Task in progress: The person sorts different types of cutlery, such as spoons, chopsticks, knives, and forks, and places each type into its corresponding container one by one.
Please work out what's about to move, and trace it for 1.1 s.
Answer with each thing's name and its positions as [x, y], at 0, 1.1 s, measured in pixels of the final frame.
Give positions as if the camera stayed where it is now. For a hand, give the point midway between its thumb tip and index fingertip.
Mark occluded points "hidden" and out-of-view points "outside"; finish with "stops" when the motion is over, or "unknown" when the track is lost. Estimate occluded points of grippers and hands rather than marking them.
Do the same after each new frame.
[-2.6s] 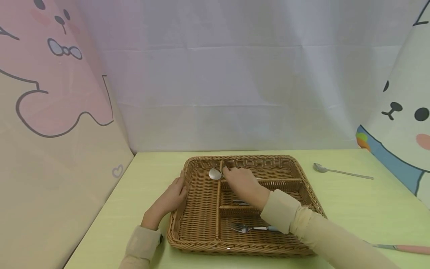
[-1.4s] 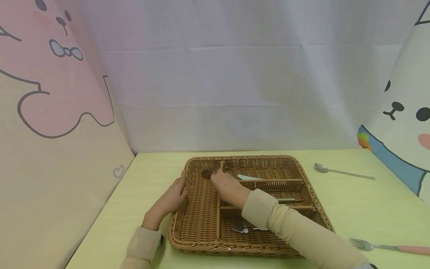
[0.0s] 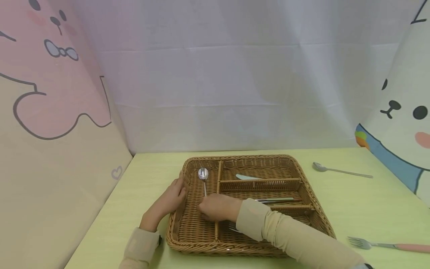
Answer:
right hand: [203, 215] [226, 184]

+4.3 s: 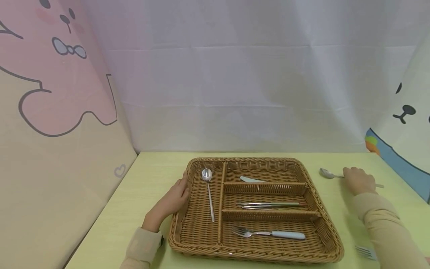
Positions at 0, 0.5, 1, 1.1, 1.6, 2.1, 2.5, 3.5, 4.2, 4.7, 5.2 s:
long-handled silver spoon: [350, 179] [350, 181] [350, 182] [349, 181] [346, 178] [341, 174] [326, 170] [273, 173] [249, 180] [236, 179] [228, 181]

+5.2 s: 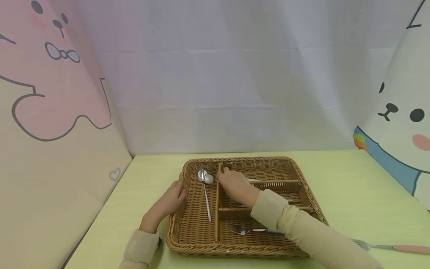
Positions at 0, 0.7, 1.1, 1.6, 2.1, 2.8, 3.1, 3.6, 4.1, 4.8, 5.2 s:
long-handled silver spoon: [224, 181] [218, 185] [211, 191] [204, 197] [200, 202] stops
right hand: [221, 179] [218, 184] [212, 194] [206, 210] [202, 225] [202, 225] [203, 223] [205, 215] [223, 205] [266, 199] [295, 199]

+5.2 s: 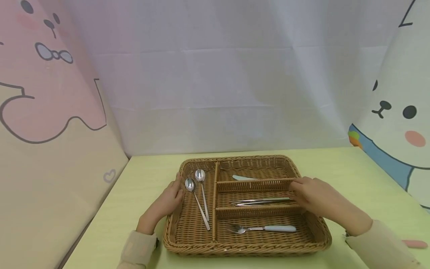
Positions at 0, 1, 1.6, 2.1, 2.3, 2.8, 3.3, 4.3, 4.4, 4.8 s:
pink-handled fork: [407, 244] [407, 244] [385, 242] [383, 240] [381, 238] [375, 233] [368, 228] [320, 208] [313, 207] [295, 209]
right hand: [291, 197] [352, 230] [370, 240] [370, 239] [370, 237] [363, 232] [363, 227] [315, 204] [309, 204] [285, 206]

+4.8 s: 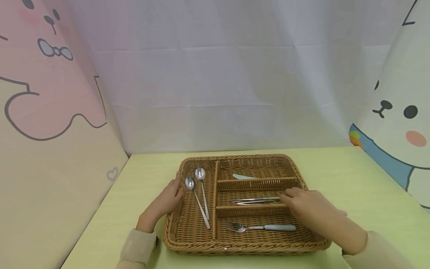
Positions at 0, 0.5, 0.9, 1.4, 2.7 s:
pink-handled fork: [300, 207] [281, 214] [271, 222] [270, 229] [271, 235]
right hand: [286, 205] [270, 230] [260, 226] [260, 232] [258, 233]

